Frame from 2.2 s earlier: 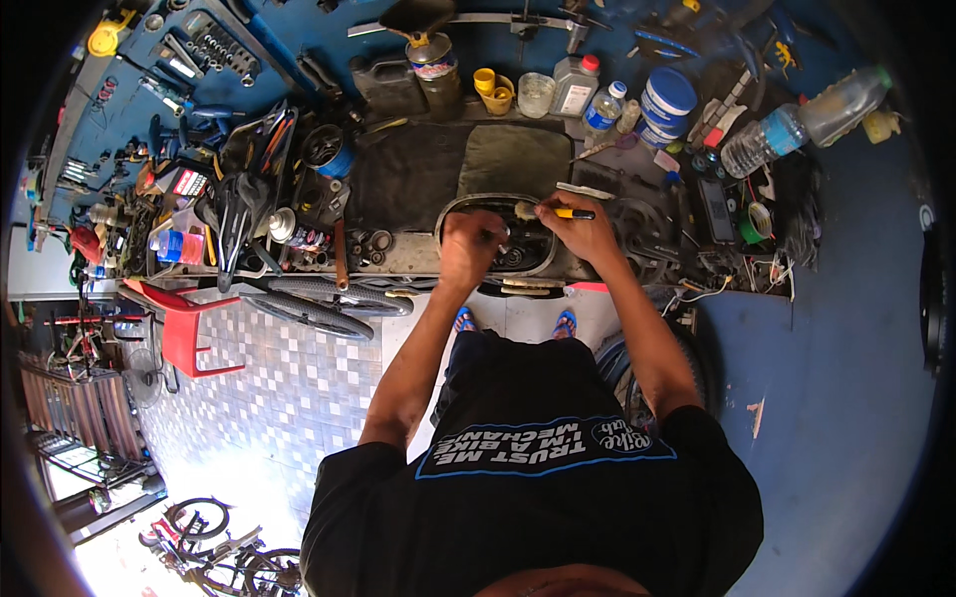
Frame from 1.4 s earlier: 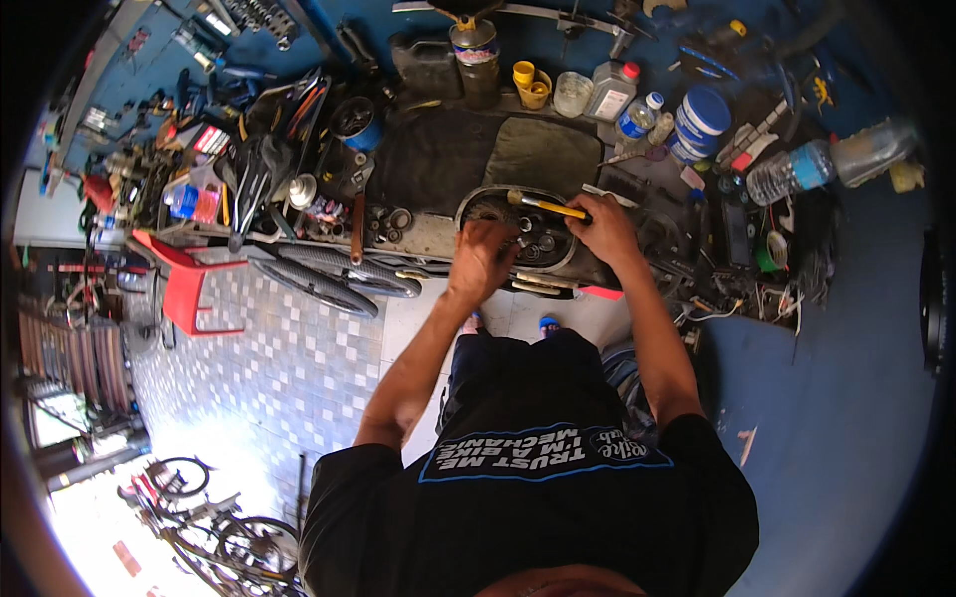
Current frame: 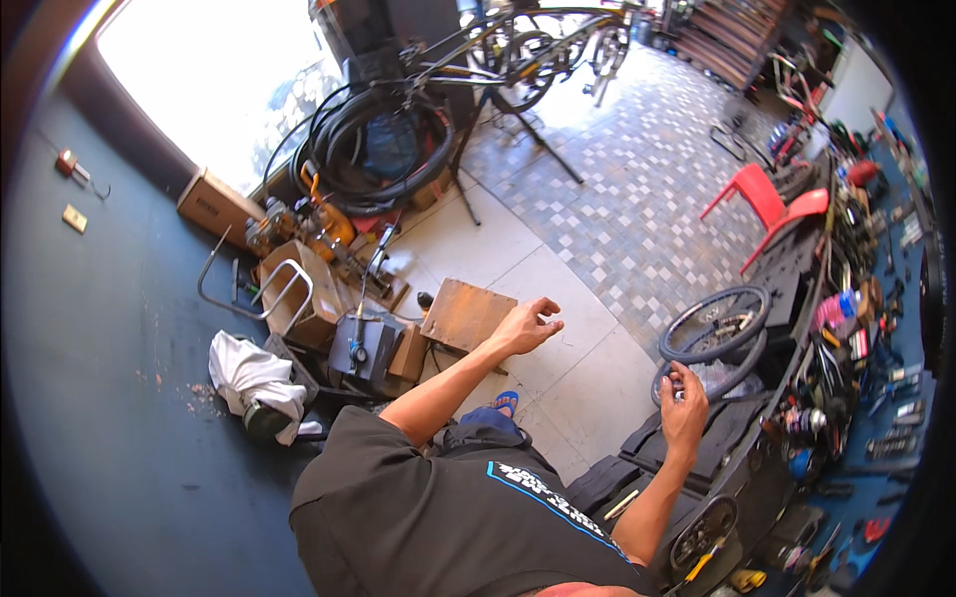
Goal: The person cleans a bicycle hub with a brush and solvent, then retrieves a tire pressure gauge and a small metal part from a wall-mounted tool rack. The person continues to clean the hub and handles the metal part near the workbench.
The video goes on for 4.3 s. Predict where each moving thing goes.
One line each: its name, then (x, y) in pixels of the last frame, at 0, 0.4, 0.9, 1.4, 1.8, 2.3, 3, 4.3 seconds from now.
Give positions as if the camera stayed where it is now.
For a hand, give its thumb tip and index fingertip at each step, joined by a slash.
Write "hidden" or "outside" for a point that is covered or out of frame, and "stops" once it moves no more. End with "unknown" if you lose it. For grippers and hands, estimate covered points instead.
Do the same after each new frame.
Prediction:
small dark metal part: (677, 388) (631, 309) (535, 274) (523, 331) hidden hidden (576, 361) hidden
tire inflator with pressure gauge: (357, 349) (357, 349) (357, 349) (360, 361) (376, 333) (471, 271) (429, 265) (754, 390)
black air hose with brass coupler: (366, 284) (366, 284) (366, 284) (366, 284) (371, 275) (420, 239) (391, 227) (488, 237)
left hand: (561, 324)/(553, 310) (496, 292)/(488, 287) (389, 325)/(386, 331) (370, 342)/(358, 337) (383, 329)/(372, 330) (460, 250)/(474, 256) (414, 250)/(421, 259) (499, 269)/(484, 269)
right hand: (666, 382)/(675, 366) (616, 311)/(618, 299) (527, 280)/(522, 274) (516, 336)/(518, 334) (504, 342)/(507, 337) (514, 324)/(554, 291) (558, 359)/(576, 340) (757, 402)/(760, 372)

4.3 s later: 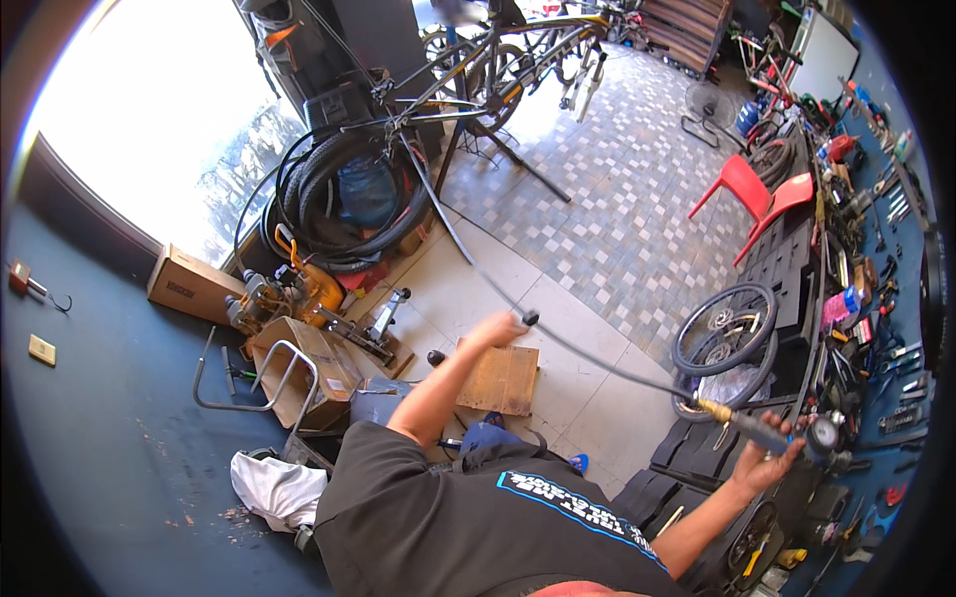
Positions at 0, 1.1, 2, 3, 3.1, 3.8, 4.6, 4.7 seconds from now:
tire inflator with pressure gauge: (799, 439) (581, 330) (725, 360) (707, 436) (706, 435) (720, 464) (758, 508) (763, 502)
black air hose with brass coupler: (526, 316) (408, 348) (305, 352) (414, 305) (417, 301) (602, 316) (693, 423) (728, 458)
left hand: (530, 337)/(510, 335) (432, 346)/(420, 346) (239, 302)/(247, 308) (312, 133)/(314, 159) (368, 176)/(364, 198) (599, 327)/(585, 305) (725, 485)/(729, 468) (727, 480)/(727, 463)
right hand: (801, 447)/(800, 418) (583, 340)/(573, 324) (731, 346)/(720, 338) (695, 433)/(703, 429) (695, 439)/(704, 434) (706, 460)/(714, 460) (765, 504)/(764, 489) (768, 502)/(767, 489)

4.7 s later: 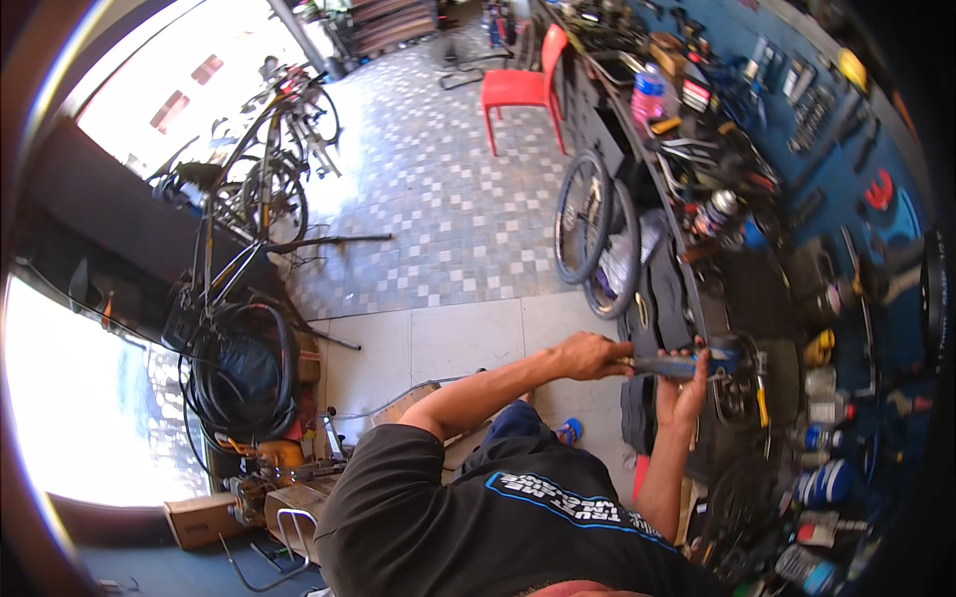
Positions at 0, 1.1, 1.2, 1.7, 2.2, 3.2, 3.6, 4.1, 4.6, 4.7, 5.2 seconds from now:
tire inflator with pressure gauge: (695, 363) (687, 254) (718, 275) (761, 278) (767, 213) (749, 151) hidden hidden hidden hidden hidden
black air hose with brass coupler: (597, 363) (592, 278) (578, 279) (573, 297) (562, 300) (494, 270) (513, 237) (522, 211) (513, 215) (513, 213) (523, 217)
black bicycle saddle: (695, 152) (695, 152) (695, 152) (695, 152) (695, 152) (689, 159) (732, 124) (749, 152) stops
dark olive cloth: hidden hidden hidden (704, 189) (704, 189) (704, 189) (704, 189) (710, 179) (800, 172) (808, 170) (804, 179)
left hand: (629, 374)/(622, 356) (592, 281)/(588, 280) (587, 280)/(583, 280) (632, 262)/(625, 261) (619, 260)/(610, 262) (591, 240)/(585, 242) (564, 193)/(559, 200) (577, 180)/(574, 185) stops
right hand: (707, 354)/(699, 338) (656, 255)/(650, 259) (690, 269)/(684, 271) (728, 291)/(733, 305) (748, 231)/(759, 239) (691, 179)/(686, 147) (729, 140)/(745, 126) (694, 164)/(704, 152) (781, 116)/(792, 110) (790, 116)/(799, 108) (794, 125)/(794, 117)

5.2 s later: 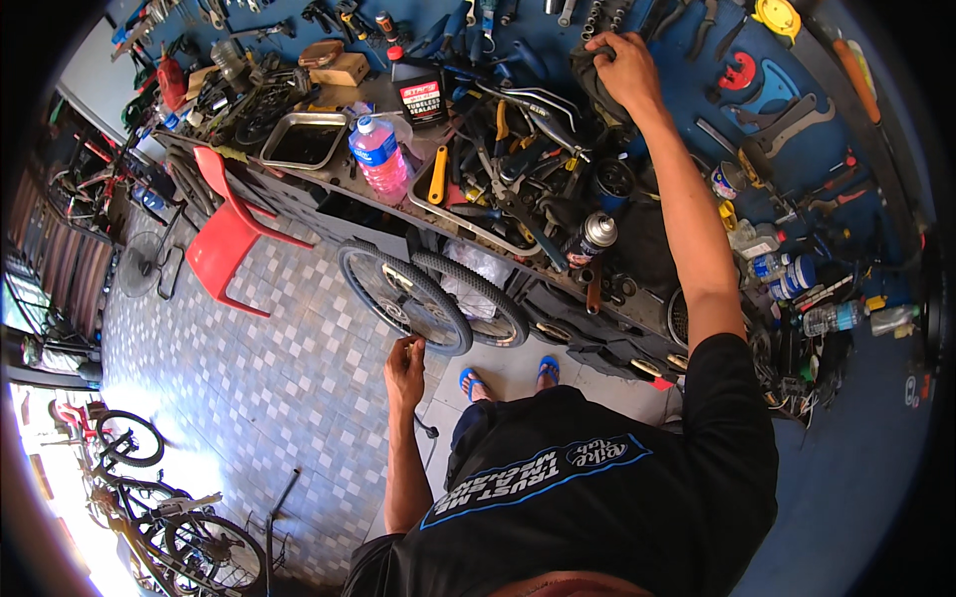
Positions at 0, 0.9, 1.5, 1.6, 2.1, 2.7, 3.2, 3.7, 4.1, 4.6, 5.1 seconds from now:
small dark metal part: (603, 52) (575, 42) (593, 36) (600, 43) (520, 164) (514, 206) (566, 261) (688, 349) (742, 393) (755, 400) (744, 387)
black air hose with brass coupler: (429, 430) (419, 421) (425, 419) (427, 419) (428, 418) (423, 436) (445, 421) (521, 419) (607, 441) (634, 451) (631, 459)
dark olive cloth: (597, 81) (559, 75) (567, 66) (569, 70) (511, 162) stops
left hand: (421, 340)/(419, 341) (422, 332)/(420, 336) (427, 324)/(426, 328) (429, 324)/(428, 328) (439, 320)/(434, 320) (439, 334)/(434, 334) (465, 329)/(464, 328) (556, 325)/(550, 327) (641, 363)/(633, 361) (670, 367)/(662, 365) (656, 374)/(647, 371)
right hand: (597, 53)/(590, 41) (563, 44)/(554, 29) (586, 40)/(579, 24) (590, 47)/(582, 29) (513, 177)/(511, 157) (503, 212)/(499, 194) (555, 266)/(551, 245) (682, 349)/(681, 338) (739, 391)/(739, 382) (753, 397)/(752, 389) (742, 384)/(743, 375)

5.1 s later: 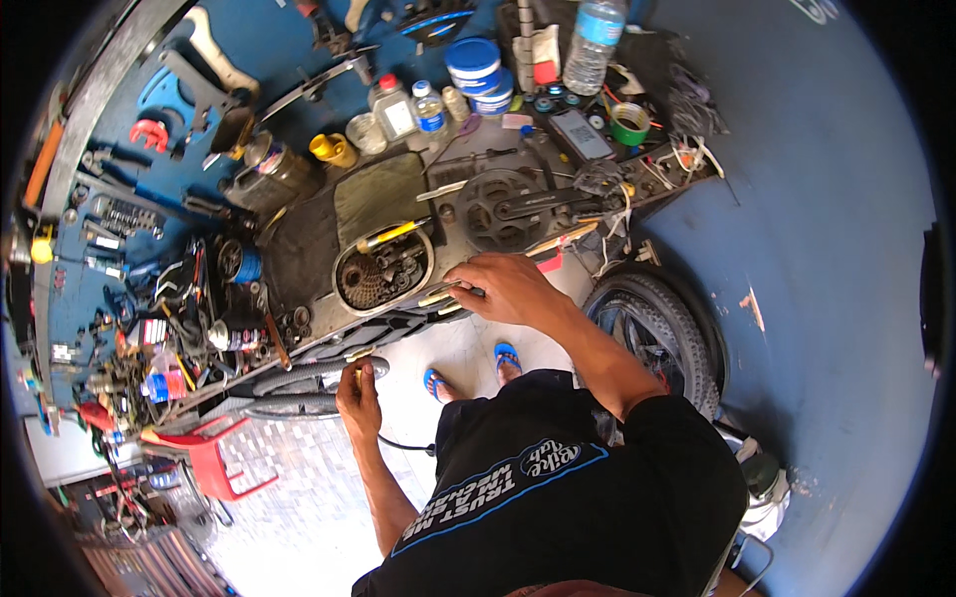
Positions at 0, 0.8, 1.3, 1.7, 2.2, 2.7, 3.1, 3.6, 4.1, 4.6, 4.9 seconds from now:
small dark metal part: (468, 288) (332, 370) (218, 407) (167, 291) hidden hidden hidden hidden hidden hidden hidden
black air hose with brass coupler: (418, 448) (384, 505) (337, 539) (277, 513) (246, 478) (240, 495) (234, 490) (222, 471) (187, 472) (195, 491) (212, 507)
black bicycle saddle: (176, 284) (176, 284) (176, 284) (176, 284) (173, 282) (168, 394) (191, 418) (178, 400) (131, 394) hidden hidden
left hand: (367, 365)/(368, 364) (321, 456)/(323, 455) (284, 503)/(288, 502) (235, 463)/(235, 464) (214, 439)/(216, 440) (208, 442)/(210, 441) (205, 437)/(213, 431) (188, 417)/(195, 411) (149, 421)/(149, 409) (157, 449)/(158, 441) (180, 477)/(182, 473)
right hand: (454, 293)/(451, 280) (326, 383)/(318, 373) (215, 414)/(209, 406) (165, 299)/(159, 288) (184, 281)/(176, 263) (159, 384)/(168, 376) (185, 411)/(190, 403) (189, 433)/(172, 390) (167, 416)/(138, 416) unknown

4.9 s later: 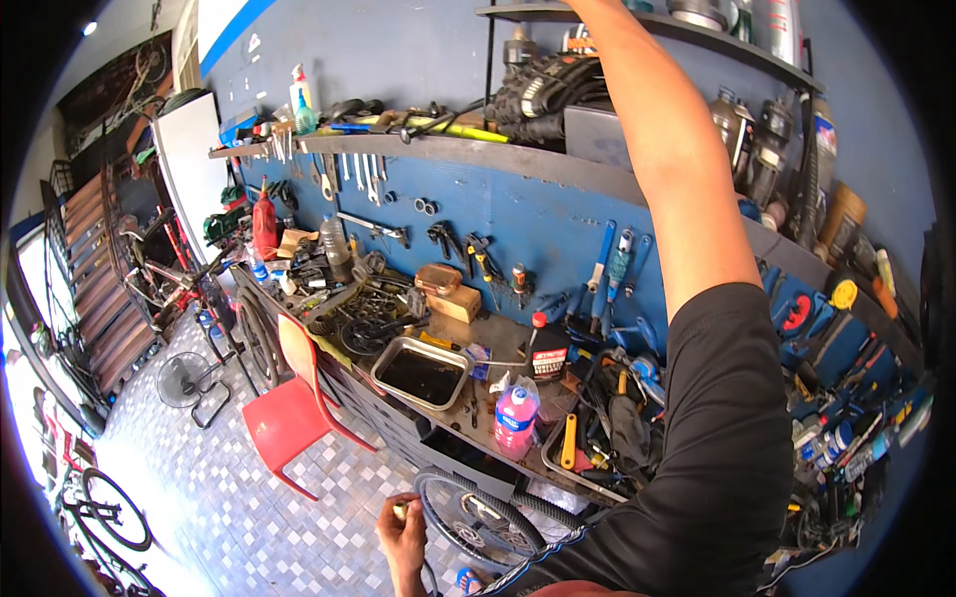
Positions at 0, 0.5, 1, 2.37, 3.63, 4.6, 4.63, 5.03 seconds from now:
black air hose with brass coupler: (429, 573) (426, 571) (442, 580) (472, 565) (466, 586) hidden hidden hidden
left hand: (416, 500)/(418, 498) (410, 497)/(413, 499) (421, 504)/(425, 507) (506, 492)/(500, 491) (493, 522)/(489, 521) outside outside unknown
right hand: outside outside outside (642, 307)/(625, 281) (612, 409)/(630, 385) outside outside outside

